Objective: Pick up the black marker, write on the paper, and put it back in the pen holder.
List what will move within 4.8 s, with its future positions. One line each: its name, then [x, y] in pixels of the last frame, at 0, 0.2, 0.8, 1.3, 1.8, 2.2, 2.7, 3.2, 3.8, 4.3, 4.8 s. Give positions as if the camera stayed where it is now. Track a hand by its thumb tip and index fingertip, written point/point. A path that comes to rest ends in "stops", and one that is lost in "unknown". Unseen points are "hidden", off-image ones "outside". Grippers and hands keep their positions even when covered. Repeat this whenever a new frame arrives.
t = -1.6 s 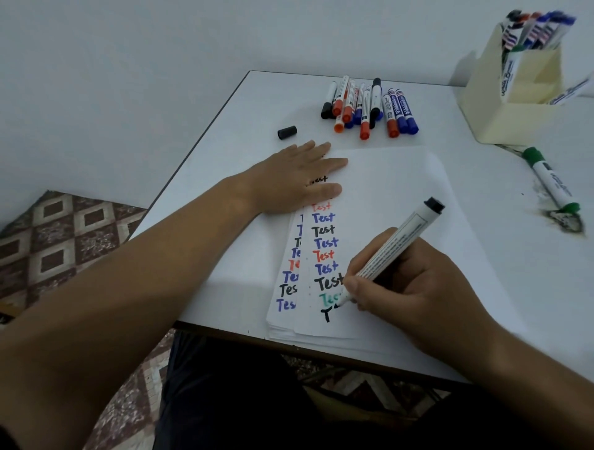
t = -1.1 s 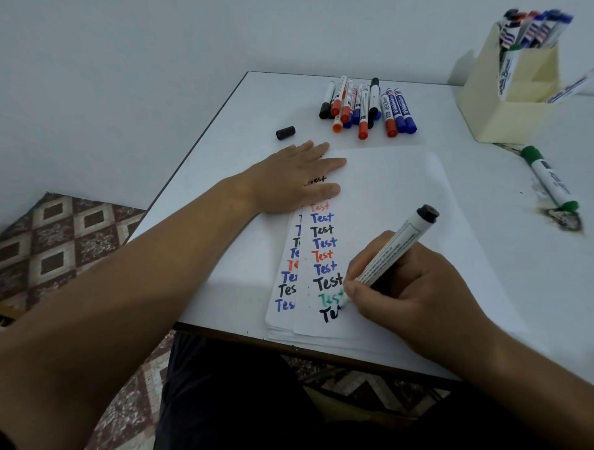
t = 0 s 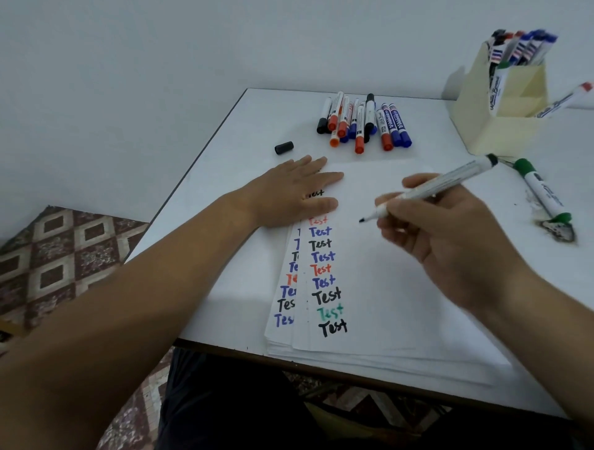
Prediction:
black marker: [431, 187] [422, 145] [395, 153] [382, 155] [375, 158] [374, 157] [373, 157] [390, 155] [583, 6] [553, 27] [512, 57]
black marker cap: [284, 148] [284, 148] [286, 145] [322, 153] [325, 155] [330, 154] [329, 154] [350, 163] [528, 61] [517, 71] hidden
left hand: [333, 201]/[338, 171] [333, 201]/[338, 170] [280, 146]/[281, 152] [312, 156]/[323, 147] [318, 161]/[332, 152] [321, 158]/[336, 151] [325, 155]/[338, 152] [350, 179]/[330, 148] [350, 180]/[333, 145] [352, 177]/[332, 145] [352, 175]/[332, 144]
right hand: [391, 201]/[401, 187] [408, 144]/[404, 142] [407, 155]/[399, 145] [394, 154]/[384, 147] [394, 155]/[382, 148] [391, 156]/[380, 148] [386, 156]/[377, 149] [408, 144]/[405, 145] outside outside [519, 63]/[505, 41]

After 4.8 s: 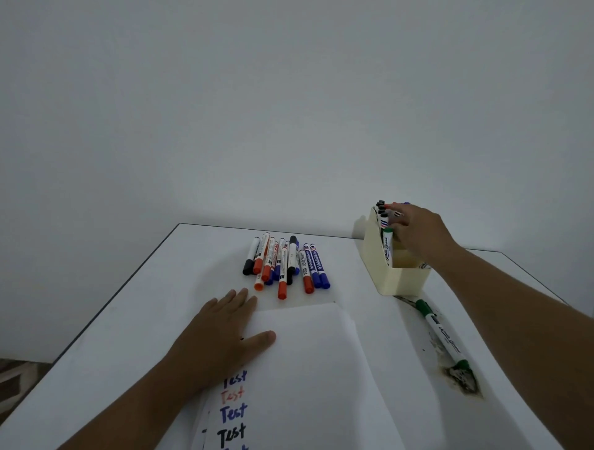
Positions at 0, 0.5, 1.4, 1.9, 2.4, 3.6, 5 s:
black marker: [251, 255] [251, 255] [232, 258] [229, 269] [287, 305] [322, 316] [274, 291]
black marker cap: [248, 267] [248, 267] [223, 280] [206, 289] hidden [210, 286] [212, 298]
left hand: [271, 333]/[256, 289] [265, 317]/[255, 294] [220, 266]/[212, 266] [197, 289]/[213, 292] [262, 316]/[270, 323] [216, 291]/[218, 287] [227, 316]/[235, 294]
right hand: [398, 226]/[385, 209] [307, 312]/[299, 292] [299, 343]/[289, 323] [298, 342]/[287, 320] [279, 290]/[276, 304] [320, 309]/[318, 306] [255, 299]/[260, 293]

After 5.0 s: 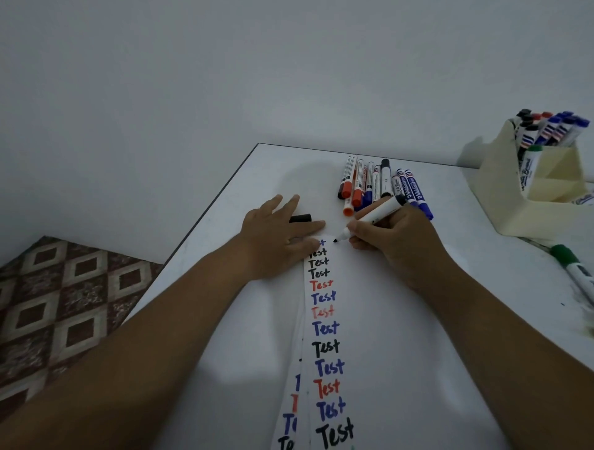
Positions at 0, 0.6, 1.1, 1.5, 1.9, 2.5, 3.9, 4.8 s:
black marker: [371, 217] [377, 216] [376, 218] [382, 216] [384, 216] [389, 209] [357, 222] [364, 214]
black marker cap: [301, 219] [301, 219] [301, 219] [301, 219] [301, 219] [298, 217] [318, 221] [325, 213]
left hand: [318, 238]/[323, 217] [316, 236]/[323, 218] [312, 235]/[321, 218] [313, 236]/[321, 218] [313, 235]/[321, 217] [290, 222]/[313, 204] [309, 209]/[316, 216] [339, 248]/[310, 201]
right hand: [351, 223]/[355, 218] [356, 220]/[359, 216] [355, 224]/[359, 221] [359, 223]/[362, 220] [364, 224]/[366, 221] [369, 214]/[377, 205] [352, 224]/[366, 220] [363, 215]/[377, 213]

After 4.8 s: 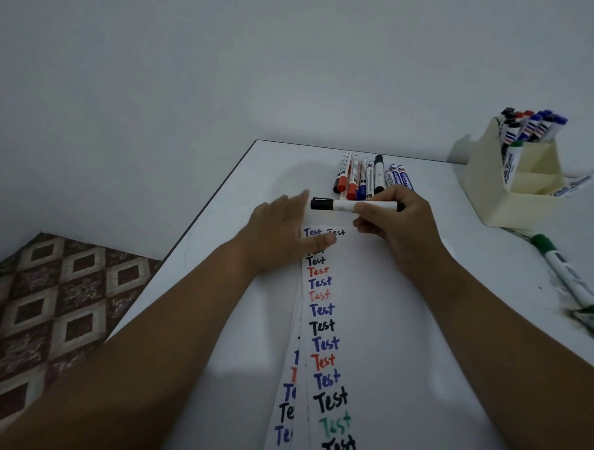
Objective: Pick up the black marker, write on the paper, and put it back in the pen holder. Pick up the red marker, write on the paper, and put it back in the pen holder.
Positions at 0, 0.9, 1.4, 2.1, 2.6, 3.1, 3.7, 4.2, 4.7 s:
black marker: [358, 205] [559, 99] outside [533, 137] hidden hidden hidden hidden hidden
black marker cap: [322, 204] [496, 119] outside hidden hidden hidden hidden hidden hidden
red marker: [344, 172] [344, 172] [344, 172] [344, 172] [344, 172] [344, 172] [343, 169] [336, 156] [362, 187]
red marker cap: [342, 184] [342, 184] [342, 184] [342, 184] [342, 184] hidden hidden [310, 176] [324, 209]
left hand: [335, 236]/[308, 193] [335, 244]/[322, 206] [312, 254]/[324, 217] [307, 255]/[320, 223] [326, 215]/[325, 208] [350, 173]/[338, 182] [334, 175]/[327, 177] [310, 174]/[308, 175] [316, 213]/[338, 200]
right hand: [357, 206]/[370, 204] [562, 94]/outside outside [535, 142]/[523, 132] [406, 213]/[399, 183] [389, 240]/[385, 229] [390, 241]/[386, 230] [387, 242]/[391, 245] [376, 187]/[371, 178]

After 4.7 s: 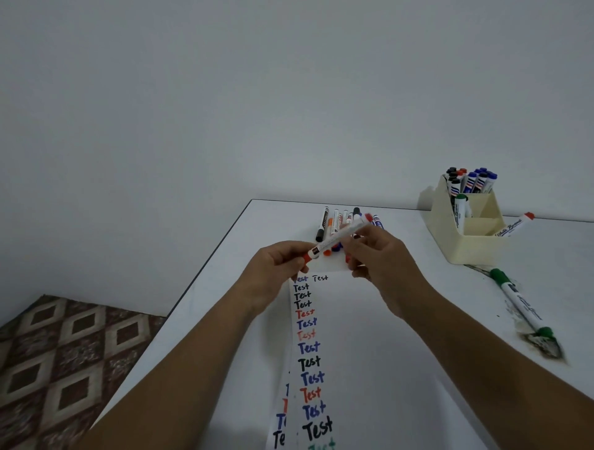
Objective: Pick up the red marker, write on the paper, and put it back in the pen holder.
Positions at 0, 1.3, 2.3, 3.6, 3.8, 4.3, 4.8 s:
red marker: [336, 238] [364, 253] [361, 248] [344, 256] [346, 254] [349, 255] [353, 253]
red marker cap: [305, 259] [276, 254] [286, 262] stops
left hand: [299, 262]/[316, 250] [280, 258]/[281, 248] [308, 284]/[306, 256] [299, 278]/[305, 255] stops
right hand: [344, 239]/[341, 232] [369, 243]/[365, 240] [342, 251]/[343, 250] [320, 267]/[329, 260] [322, 265]/[330, 260] [325, 266]/[335, 259] [329, 265]/[340, 258]

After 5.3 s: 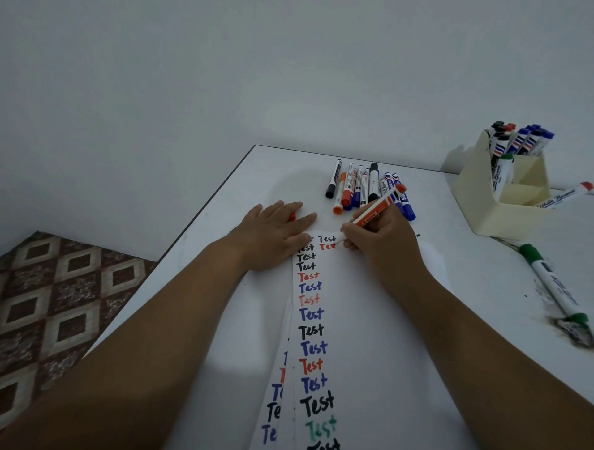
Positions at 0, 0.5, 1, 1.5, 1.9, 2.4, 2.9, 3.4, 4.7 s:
red marker: [371, 213] [373, 212] [382, 210] [383, 209] [377, 209] [363, 215] [357, 218] [366, 209] [576, 112]
red marker cap: [291, 216] [291, 216] [296, 216] [301, 216] [306, 215] [312, 219] [312, 218] [322, 217] [543, 158]
left hand: [308, 237]/[313, 212] [304, 236]/[313, 210] [273, 220]/[299, 203] [297, 219]/[310, 207] [300, 219]/[308, 211] [305, 223]/[314, 217] [304, 219]/[312, 218] [316, 214]/[323, 217] [347, 261]/[332, 217]
right hand: [343, 223]/[355, 217] [345, 222]/[357, 217] [354, 218]/[363, 210] [372, 209]/[367, 201] [367, 209]/[367, 202] [353, 217]/[352, 209] [347, 216]/[346, 209] [357, 206]/[351, 204] [588, 93]/outside

